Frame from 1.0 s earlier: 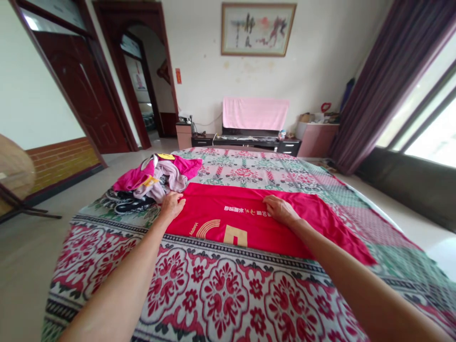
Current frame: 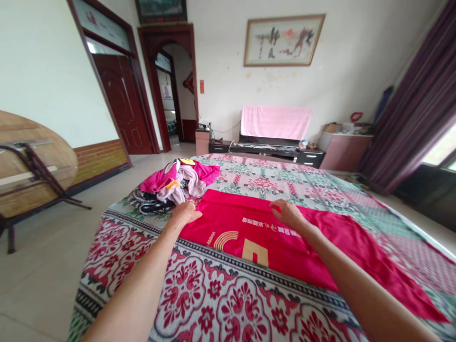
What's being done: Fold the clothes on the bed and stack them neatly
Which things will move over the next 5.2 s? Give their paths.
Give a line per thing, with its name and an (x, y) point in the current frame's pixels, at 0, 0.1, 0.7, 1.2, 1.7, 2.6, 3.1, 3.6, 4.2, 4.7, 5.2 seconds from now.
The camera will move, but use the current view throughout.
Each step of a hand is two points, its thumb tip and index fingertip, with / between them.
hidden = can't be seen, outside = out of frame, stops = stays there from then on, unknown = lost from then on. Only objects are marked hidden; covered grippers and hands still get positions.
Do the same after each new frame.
red T-shirt with gold print: (276, 237) (277, 238) (264, 221) (267, 229) (308, 240) (317, 243) (315, 245) (315, 244) (315, 244) (308, 239) (297, 232)
left hand: (200, 213)/(194, 216) (200, 212)/(193, 216) (199, 220)/(189, 221) (204, 214)/(198, 213) (255, 235)/(251, 236) (268, 241)/(267, 234) unknown
right hand: (273, 210)/(268, 208) (255, 204)/(249, 203) (212, 194)/(209, 189) (221, 185)/(220, 186) (263, 194)/(259, 193) (268, 199)/(264, 189) (270, 199)/(268, 191) (278, 197)/(273, 190) (269, 204)/(266, 200) (249, 200)/(244, 198) (246, 190)/(241, 189)

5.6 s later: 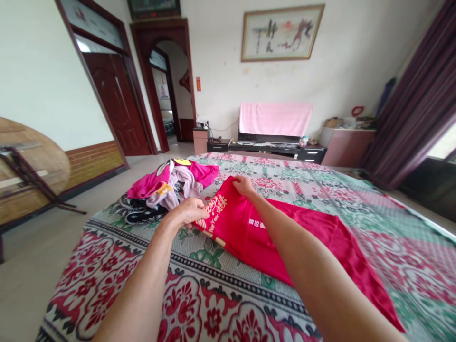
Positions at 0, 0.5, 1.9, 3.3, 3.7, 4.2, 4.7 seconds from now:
red T-shirt with gold print: (285, 233) (293, 240) (302, 248) (311, 252) (304, 248) (299, 246) (283, 236)
left hand: (207, 216)/(205, 215) (243, 210)/(241, 209) (250, 221)/(250, 220) (259, 246)/(256, 228) (256, 244)/(241, 250) (253, 251)/(242, 256) (236, 237)/(228, 241)
right hand: (235, 182)/(230, 181) (262, 175)/(258, 175) (297, 207)/(293, 201) (290, 224)/(284, 219) (288, 205)/(282, 200) (266, 198)/(262, 198) (259, 190)/(255, 188)

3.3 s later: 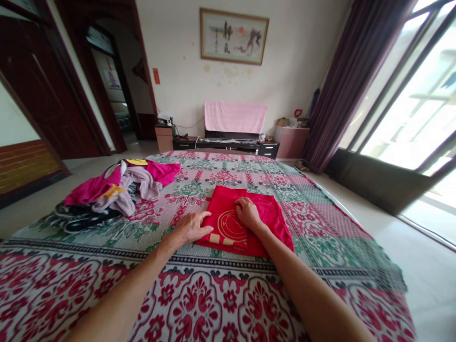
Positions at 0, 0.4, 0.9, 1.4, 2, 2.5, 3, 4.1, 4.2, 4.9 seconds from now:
red T-shirt with gold print: (247, 223) (243, 222) (242, 222) (231, 217) (226, 221) (222, 221) (216, 216) stops
left hand: (211, 228)/(211, 215) (209, 227)/(197, 235) (206, 233)/(197, 239) (191, 225)/(184, 229) (175, 213)/(171, 220) (177, 214)/(171, 218) (174, 198)/(167, 195) (160, 208)/(166, 201) (160, 207)/(164, 200) (161, 203)/(167, 200)
right hand: (238, 206)/(234, 203) (237, 192)/(234, 188) (222, 189)/(219, 190) (215, 182)/(213, 181) (242, 187)/(243, 194) (227, 194)/(228, 195) (228, 185)/(228, 186) (228, 196)/(225, 195) (226, 197)/(223, 195) (202, 217)/(197, 215)

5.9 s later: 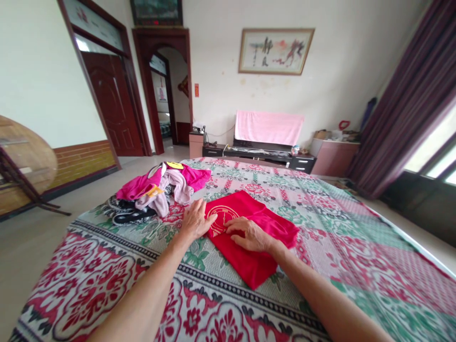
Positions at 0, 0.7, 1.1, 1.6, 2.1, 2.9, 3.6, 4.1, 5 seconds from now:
red T-shirt with gold print: (249, 231) (246, 233) (249, 235) (247, 234) (248, 235) (244, 233) (246, 232) (246, 231) (228, 209)
left hand: (213, 214)/(207, 202) (215, 218)/(205, 205) (214, 219)/(205, 205) (215, 219)/(205, 205) (215, 219)/(206, 206) (201, 212)/(194, 213) (234, 259)/(236, 250) (242, 269)/(250, 254) (204, 211)/(205, 213)
right hand: (234, 237)/(225, 236) (249, 195)/(247, 198) (244, 194)/(242, 195) (244, 190)/(241, 187) (241, 198)/(239, 193) (256, 204)/(260, 208) (286, 227)/(290, 229) (291, 230)/(294, 230) (249, 185)/(249, 181)

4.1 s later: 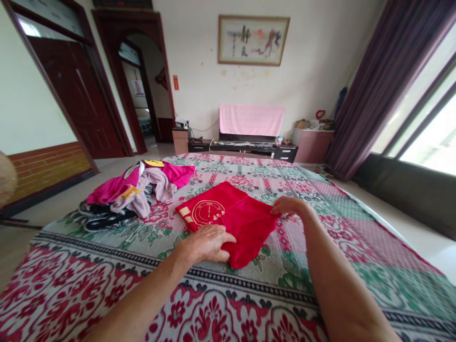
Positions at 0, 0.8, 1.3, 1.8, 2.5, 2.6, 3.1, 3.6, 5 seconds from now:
red T-shirt with gold print: (230, 221) (212, 202) (211, 205) (212, 203) (227, 214) stops
left hand: (226, 257)/(233, 242) (187, 207)/(188, 208) (186, 209)/(182, 213) (185, 202)/(183, 204) (191, 203)/(190, 195) (192, 202)/(190, 195) (191, 202)/(193, 191) (191, 203)/(193, 195) (192, 208)/(196, 199)
right hand: (272, 215)/(274, 214) (232, 177)/(232, 173) (237, 189)/(239, 192) (235, 190)/(236, 193) (254, 207)/(252, 197) (254, 203)/(253, 197) (256, 199)/(255, 190) (257, 198)/(254, 193) (252, 196)/(250, 192)

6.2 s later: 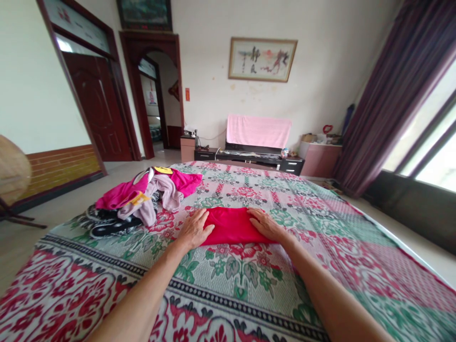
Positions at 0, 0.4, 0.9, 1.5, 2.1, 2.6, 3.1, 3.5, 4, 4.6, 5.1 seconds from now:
red T-shirt with gold print: (232, 226) (233, 226) (232, 226) (232, 226) (233, 225) (233, 226) (233, 226) (232, 226) (231, 227) (296, 230) (344, 244)
left hand: (211, 225)/(209, 212) (210, 224)/(209, 211) (198, 219)/(195, 225) (201, 221)/(198, 222) (201, 219)/(198, 216) (200, 215)/(196, 208) (197, 215)/(198, 209) (197, 217)/(199, 216) (198, 217)/(201, 214) (266, 218)/(265, 211) (309, 233)/(307, 223)
right hand: (251, 218)/(245, 213) (255, 216)/(250, 209) (271, 221)/(270, 228) (266, 222)/(265, 224) (265, 219)/(265, 214) (267, 218)/(265, 216) (268, 219)/(265, 215) (269, 220)/(266, 220) (272, 221)/(264, 215) (340, 226)/(331, 219) (392, 243)/(382, 233)

